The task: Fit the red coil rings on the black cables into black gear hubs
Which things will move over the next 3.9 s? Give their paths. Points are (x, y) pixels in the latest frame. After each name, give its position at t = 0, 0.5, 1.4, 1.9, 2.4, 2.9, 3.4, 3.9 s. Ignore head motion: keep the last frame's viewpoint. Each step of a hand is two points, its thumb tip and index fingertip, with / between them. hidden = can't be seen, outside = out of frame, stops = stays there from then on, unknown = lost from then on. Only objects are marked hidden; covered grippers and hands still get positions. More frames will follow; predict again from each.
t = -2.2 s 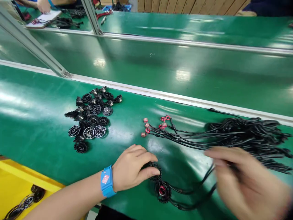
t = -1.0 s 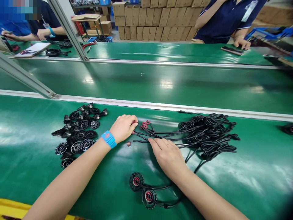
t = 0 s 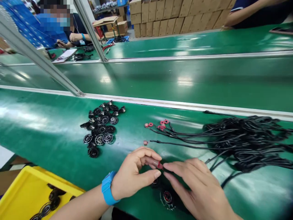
red coil ring on black cable: (160, 166) (164, 172) (165, 173) (166, 172) (233, 156) (162, 160) (153, 159) (157, 163)
black gear hub: (108, 138) (108, 138) (108, 138) (108, 138) (108, 137) (148, 158) (151, 161) (155, 162)
thin metal pick tool: hidden hidden hidden hidden (204, 161) (196, 155) (189, 150) (196, 154)
left hand: (162, 175)/(161, 162) (165, 182)/(161, 169) (164, 181)/(162, 172) (165, 179)/(164, 170) (110, 140)/(108, 137) (152, 169)/(153, 148) (159, 178)/(158, 154) (157, 176)/(157, 155)
right hand: (168, 173)/(163, 167) (176, 172)/(163, 165) (167, 178)/(165, 160) (175, 175)/(171, 172) (225, 153)/(225, 165) (171, 164)/(167, 160) (159, 161)/(156, 158) (167, 169)/(159, 164)

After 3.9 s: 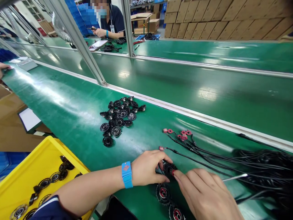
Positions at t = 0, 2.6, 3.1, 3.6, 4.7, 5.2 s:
red coil ring on black cable: (173, 172) (173, 177) (172, 178) (171, 179) stops
red coil ring on black cable: (161, 149) (161, 149) (161, 149) (161, 149) (172, 167) (174, 169)
black gear hub: (169, 170) (170, 173) (173, 174) (171, 178) stops
thin metal pick tool: (229, 179) hidden hidden (241, 185) hidden hidden
left hand: (170, 185)/(172, 164) (175, 181)/(172, 176) (177, 183)/(172, 170) (180, 192)/(171, 162) (173, 169)/(173, 166) (172, 170)/(176, 170)

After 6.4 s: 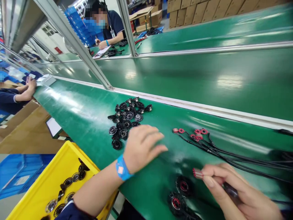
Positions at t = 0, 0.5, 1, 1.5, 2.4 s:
red coil ring on black cable: (197, 174) outside (192, 164) (185, 162) (184, 162)
black gear hub: (136, 125) (148, 134) (180, 160) (182, 161) (182, 162)
thin metal pick tool: (233, 193) (231, 173) (217, 180) (242, 167) (236, 161)
left hand: (166, 149)/(162, 138) (149, 139)/(147, 138) (183, 175)/(184, 153) (184, 172)/(189, 152) (186, 174)/(190, 154)
right hand: (203, 179)/(201, 175) (292, 176)/(289, 188) (199, 171)/(197, 167) (189, 163)/(187, 162) (189, 166)/(186, 161)

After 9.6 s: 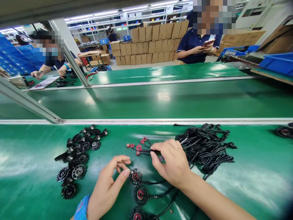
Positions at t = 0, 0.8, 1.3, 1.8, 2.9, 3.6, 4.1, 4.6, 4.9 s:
red coil ring on black cable: (138, 153) (136, 153) hidden hidden (134, 188) (136, 184) (136, 184) (169, 149) (156, 156)
black gear hub: (96, 145) (96, 145) (96, 145) (96, 145) (96, 145) (96, 145) (96, 145) (97, 149) (113, 158)
thin metal pick tool: (182, 143) (260, 135) (234, 129) (247, 130) hidden (156, 182) (157, 188) (158, 160) (170, 156)
left hand: (128, 169)/(130, 159) (130, 158)/(134, 157) (142, 149)/(144, 145) (150, 155)/(150, 152) (135, 191)/(136, 181) (132, 178)/(136, 185) (133, 176)/(136, 182) (102, 153)/(103, 145) (115, 162)/(116, 150)
right hand: (153, 151)/(151, 149) (207, 133)/(200, 127) (210, 127)/(211, 118) (221, 129)/(222, 118) (143, 191)/(137, 185) (139, 192)/(137, 172) (143, 182)/(140, 183) (165, 147)/(166, 156) (156, 155)/(156, 157)

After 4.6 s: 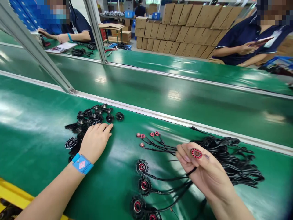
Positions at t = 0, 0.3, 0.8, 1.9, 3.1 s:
red coil ring on black cable: (196, 153) (175, 155) (147, 164) (152, 158) (151, 162)
black gear hub: (106, 128) (121, 141) (128, 148) (148, 157) (148, 160)
thin metal pick tool: (179, 160) (196, 160) (178, 157) (187, 154) (184, 152)
left hand: (110, 133)/(113, 126) (123, 146)/(127, 135) (126, 153)/(129, 150) (154, 173)/(156, 149) (155, 175)/(155, 157)
right hand: (194, 150)/(189, 159) (177, 154)/(174, 156) (153, 163)/(151, 164) (157, 160)/(156, 159) (156, 163)/(154, 163)

